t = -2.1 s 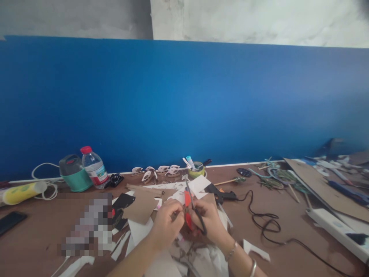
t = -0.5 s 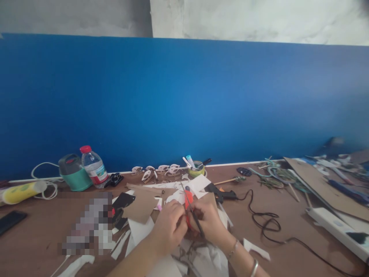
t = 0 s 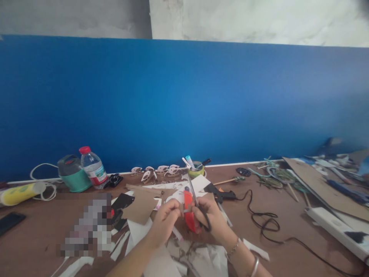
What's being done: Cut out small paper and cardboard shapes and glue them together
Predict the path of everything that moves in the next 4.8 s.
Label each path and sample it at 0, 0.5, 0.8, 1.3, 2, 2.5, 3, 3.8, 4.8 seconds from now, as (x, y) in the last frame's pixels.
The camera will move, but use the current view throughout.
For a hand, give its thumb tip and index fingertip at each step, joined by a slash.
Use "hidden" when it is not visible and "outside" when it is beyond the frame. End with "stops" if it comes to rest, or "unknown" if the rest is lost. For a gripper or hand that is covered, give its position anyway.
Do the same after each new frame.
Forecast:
black-handled scissors: (196, 203) (193, 207) (191, 208) (196, 202) (208, 194) (205, 196) (195, 202) (194, 201) (184, 210)
tiny paper strip: (186, 211) (184, 207) (185, 209) (182, 210) (179, 210) (179, 202) (184, 206) (183, 206) (173, 195)
left hand: (178, 209)/(177, 218) (181, 209)/(180, 218) (182, 210)/(182, 220) (178, 201)/(178, 210) (168, 208)/(176, 205) (175, 204)/(179, 205) (181, 208)/(183, 208) (180, 206)/(181, 208) (172, 197)/(170, 204)
right hand: (188, 208)/(192, 213) (185, 214)/(190, 217) (184, 215)/(189, 218) (188, 205)/(192, 209) (203, 192)/(211, 198) (198, 196)/(203, 191) (187, 206)/(191, 210) (185, 206)/(190, 213) (187, 221)/(186, 220)

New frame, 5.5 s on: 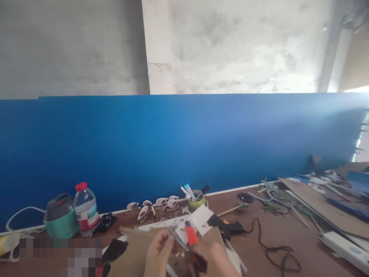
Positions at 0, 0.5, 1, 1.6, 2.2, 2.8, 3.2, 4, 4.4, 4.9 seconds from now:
black-handled scissors: (189, 250) (189, 246) (193, 250) (192, 256) (190, 258) (189, 257) (189, 259) (189, 258) stops
left hand: (175, 236)/(173, 243) (171, 233)/(172, 240) (173, 232)/(175, 238) (175, 236)/(170, 246) (177, 238)/(172, 245) (168, 229)/(178, 220) (169, 232)/(178, 224) (171, 234)/(178, 226) (171, 234)/(178, 222) (172, 232)/(177, 226)
right hand: (198, 269)/(194, 267) (196, 261)/(192, 260) (186, 266)/(189, 270) (189, 273)/(189, 273) (183, 275)/outside (180, 272)/outside (180, 274)/outside (179, 268)/outside (180, 266)/outside (179, 264)/(191, 274)

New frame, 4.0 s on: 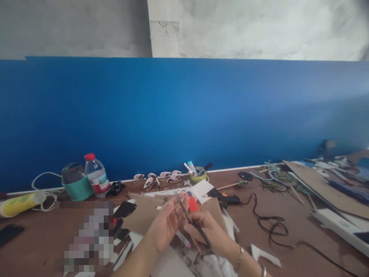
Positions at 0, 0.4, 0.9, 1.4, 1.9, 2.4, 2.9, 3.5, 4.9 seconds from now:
black-handled scissors: (190, 220) (190, 219) (191, 219) (192, 217) (192, 216) (193, 215) (197, 212) (205, 200) (205, 198)
left hand: (174, 201)/(181, 195) (174, 201)/(180, 192) (175, 200)/(180, 195) (180, 204)/(182, 199) (182, 205)/(179, 202) (183, 204)/(182, 205) (177, 198)/(177, 196) (180, 205)/(182, 202) (174, 211)/(174, 197)
right hand: (181, 226)/(191, 234) (182, 225)/(191, 234) (181, 224)/(191, 231) (185, 223)/(192, 230) (187, 222)/(193, 230) (187, 223)/(195, 232) (191, 217)/(199, 226) (209, 204)/(208, 198) (210, 202)/(205, 197)

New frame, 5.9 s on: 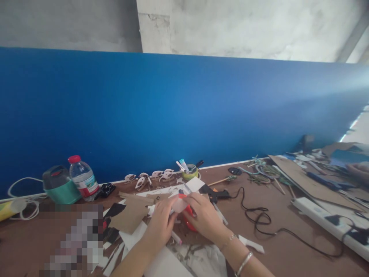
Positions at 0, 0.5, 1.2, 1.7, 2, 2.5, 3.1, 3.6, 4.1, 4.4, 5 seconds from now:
black hot glue gun: (212, 193) (212, 193) (204, 190) (209, 195) (209, 196) (211, 190) (213, 187) (190, 208) (191, 205) (188, 210) (197, 202)
rounded white paper cutout: (179, 205) (174, 202) (173, 202) (173, 199) (172, 198) (172, 199) (173, 198) (171, 199) (171, 200) (176, 205) (178, 202)
left hand: (175, 213)/(179, 197) (167, 201)/(168, 201) (168, 200)/(169, 202) (169, 200)/(169, 196) (168, 200)/(168, 195) (169, 201)/(168, 199) (169, 201)/(169, 199) (167, 200)/(167, 198) (169, 200)/(167, 195) (175, 202)/(174, 202) (174, 205)/(175, 203)
right hand: (186, 210)/(182, 202) (194, 198)/(192, 185) (207, 197)/(200, 186) (216, 199)/(209, 190) (216, 199)/(208, 190) (221, 195)/(213, 183) (206, 189)/(207, 190) (194, 211)/(188, 206) (193, 209)/(189, 206) (188, 211)/(185, 209) (191, 202)/(189, 204)

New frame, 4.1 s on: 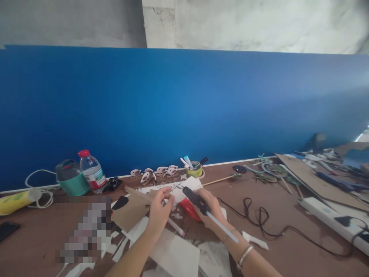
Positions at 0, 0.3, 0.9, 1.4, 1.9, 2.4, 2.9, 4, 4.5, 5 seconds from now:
black hot glue gun: (196, 200) (194, 204) (202, 197) (204, 195) (201, 196) (196, 201) (194, 202) (194, 202) (202, 195) (214, 190)
rounded white paper cutout: (176, 195) (181, 200) (182, 197) (181, 194) (184, 197) (175, 191) stops
left hand: (173, 195)/(172, 190) (180, 197)/(178, 197) (179, 200)/(179, 198) (178, 197)/(174, 193) (178, 198)/(180, 198) (173, 193)/(172, 195) stops
right hand: (197, 204)/(193, 202) (193, 207)/(189, 204) (195, 197)/(194, 200) (195, 194)/(194, 193) (193, 197)/(192, 200) (192, 203)/(191, 203) (190, 205)/(193, 208) (191, 206)/(193, 209) (208, 196)/(204, 195) (225, 194)/(215, 185)

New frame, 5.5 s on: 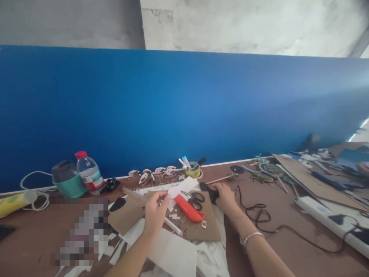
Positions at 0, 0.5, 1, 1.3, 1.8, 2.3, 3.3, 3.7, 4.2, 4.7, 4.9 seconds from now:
black hot glue gun: (210, 192) (209, 192) (209, 192) (209, 192) (209, 192) (209, 192) (209, 192) (209, 192) (209, 192) (208, 191) (215, 184)
rounded white paper cutout: (174, 192) (173, 192) (173, 191) (173, 191) (174, 192) (180, 199) (184, 201) (185, 202) (181, 198) (175, 194) (174, 193)
left hand: (168, 194)/(169, 195) (168, 194)/(169, 196) (167, 194)/(168, 195) (168, 194)/(169, 196) (169, 195)/(171, 197) (176, 201)/(178, 203) (177, 202)/(179, 206) (178, 203)/(180, 206) (176, 200)/(176, 202) (173, 197)/(172, 195) (172, 195)/(171, 194)
right hand: (221, 198)/(213, 188) (205, 194)/(199, 191) (181, 213)/(175, 211) (182, 213)/(179, 216) (186, 209)/(182, 211) (189, 201)/(185, 203) (190, 201)/(189, 192) (190, 200)/(188, 192) (201, 192)/(197, 185) (218, 196)/(209, 188) (222, 190)/(218, 182)

